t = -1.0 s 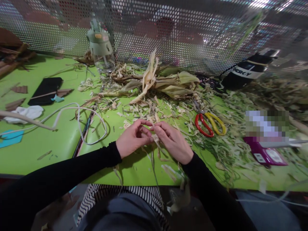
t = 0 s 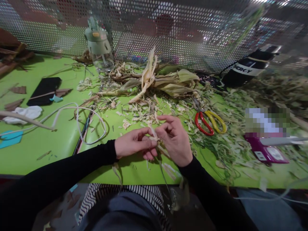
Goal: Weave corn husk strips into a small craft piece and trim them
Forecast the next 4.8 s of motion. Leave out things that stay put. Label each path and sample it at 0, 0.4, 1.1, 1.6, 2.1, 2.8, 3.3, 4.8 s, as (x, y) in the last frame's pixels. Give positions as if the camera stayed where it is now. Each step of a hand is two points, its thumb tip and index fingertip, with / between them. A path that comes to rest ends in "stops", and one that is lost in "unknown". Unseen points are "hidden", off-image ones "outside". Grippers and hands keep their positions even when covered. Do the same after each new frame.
small woven corn husk strip piece: (156, 139) (150, 129) (152, 131) (152, 132) (150, 132) (150, 130) (149, 125) (157, 140)
left hand: (162, 142)/(158, 138) (154, 130)/(150, 124) (157, 132)/(153, 132) (154, 128)/(150, 130) (149, 128)/(154, 131) (153, 133)/(149, 129) (152, 126)/(148, 120) (160, 142)/(161, 150)
right hand: (157, 126)/(157, 119) (151, 130)/(152, 133) (156, 127)/(154, 129) (160, 121)/(158, 125) (158, 125)/(154, 120) (157, 129)/(158, 132) (147, 133)/(148, 136) (154, 128)/(154, 134)

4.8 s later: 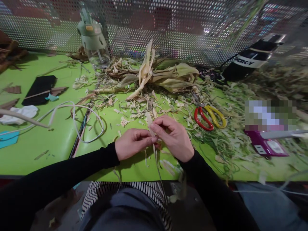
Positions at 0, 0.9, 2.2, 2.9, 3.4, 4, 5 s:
small woven corn husk strip piece: (155, 136) (153, 129) (150, 125) (148, 124) (147, 123) (147, 126) (158, 138)
left hand: (158, 139)/(160, 146) (155, 132)/(156, 130) (151, 132)/(151, 126) (150, 122)/(150, 119) (148, 121)/(148, 120) (152, 128)/(153, 125) (154, 139)/(157, 137)
right hand: (152, 125)/(153, 131) (155, 123)/(153, 124) (154, 124)/(154, 125) (151, 128)/(149, 125) (156, 123)/(157, 122) (152, 128)/(151, 128) (157, 129)/(155, 131)

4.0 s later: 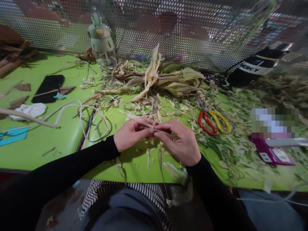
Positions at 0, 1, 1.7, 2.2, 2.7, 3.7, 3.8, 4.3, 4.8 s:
small woven corn husk strip piece: (152, 128) (164, 141) (163, 147) (159, 141) (150, 125) (155, 131) (154, 128) (151, 122) (153, 127)
left hand: (157, 131)/(158, 127) (159, 142)/(162, 140) (159, 149)/(161, 152) (162, 141)/(161, 138) (153, 122)/(152, 118) (159, 127)/(155, 132) (158, 125)/(152, 129) (151, 120)/(153, 122) (159, 131)/(152, 127)
right hand: (157, 130)/(156, 130) (163, 132)/(161, 134) (171, 125)/(157, 131) (161, 129)/(160, 136) (150, 136)/(157, 129) (161, 123)/(157, 122) (157, 126)/(158, 127) (159, 128)/(155, 122) (156, 127)/(155, 127)

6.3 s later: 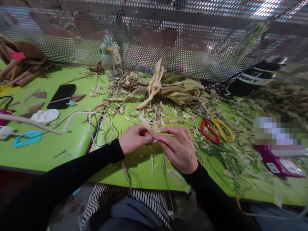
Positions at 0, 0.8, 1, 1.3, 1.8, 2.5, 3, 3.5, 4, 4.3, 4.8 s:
small woven corn husk strip piece: (153, 133) (156, 138) (161, 141) (161, 146) (161, 140) (157, 143) (156, 144) (155, 147) (155, 149) stops
left hand: (154, 139)/(154, 139) (161, 146)/(158, 150) (161, 144)/(160, 147) (162, 147)/(160, 151) (158, 143)/(157, 148) (157, 142)/(158, 146) (157, 141)/(158, 145) (155, 149)/(158, 147) (158, 155)/(158, 154) (156, 155)/(157, 153) (157, 151)/(156, 153)
right hand: (160, 138)/(156, 136) (158, 140)/(157, 135) (163, 141)/(162, 140) (163, 140)/(159, 136) (161, 139)/(159, 130) (161, 142)/(158, 142) (161, 142)/(157, 143) (161, 143)/(158, 144) (160, 147)/(158, 150) (159, 148)/(157, 151) (159, 148)/(154, 149)

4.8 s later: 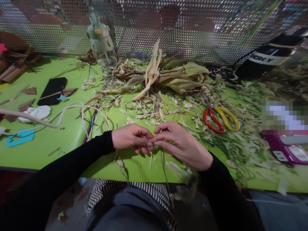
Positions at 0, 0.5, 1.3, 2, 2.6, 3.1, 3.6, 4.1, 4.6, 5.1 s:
small woven corn husk strip piece: (151, 143) (153, 145) (154, 145) (156, 135) (155, 125) (154, 125) (154, 125) (151, 125) (156, 129) (155, 136)
left hand: (155, 145)/(154, 146) (154, 150)/(155, 146) (154, 150)/(157, 144) (158, 138)/(158, 135) (156, 125)/(153, 124) (154, 121)/(153, 122) (155, 125)/(150, 120) (152, 121)/(151, 116) (158, 131)/(158, 125) (158, 141)/(156, 137)
right hand: (156, 141)/(152, 142) (156, 142)/(155, 144) (157, 140)/(155, 143) (158, 135)/(159, 126) (157, 130)/(158, 128) (156, 130)/(159, 132) (153, 134)/(155, 136) (147, 145)/(149, 146) (161, 126)/(161, 126) (156, 131)/(157, 133)

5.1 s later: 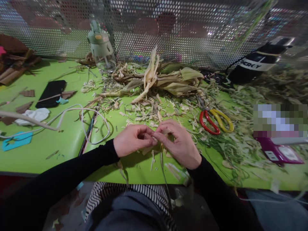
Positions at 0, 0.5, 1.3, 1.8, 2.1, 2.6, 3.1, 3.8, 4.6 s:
small woven corn husk strip piece: (154, 138) (156, 133) (158, 135) (155, 136) (154, 135) (158, 139) (159, 140) (163, 137) (157, 127)
left hand: (156, 143)/(155, 139) (159, 130)/(155, 135) (159, 131)/(154, 135) (157, 143)/(155, 137) (158, 138)/(154, 128) (160, 147)/(158, 141) (161, 146)/(158, 146) (161, 141)/(159, 138) (156, 130)/(154, 126)
right hand: (154, 133)/(156, 135) (160, 126)/(157, 129) (163, 129)/(158, 124) (155, 132)/(157, 132) (155, 132)/(157, 134) (157, 130)/(158, 133) (157, 130)/(158, 133) (163, 125)/(163, 127) (156, 134)/(157, 137)

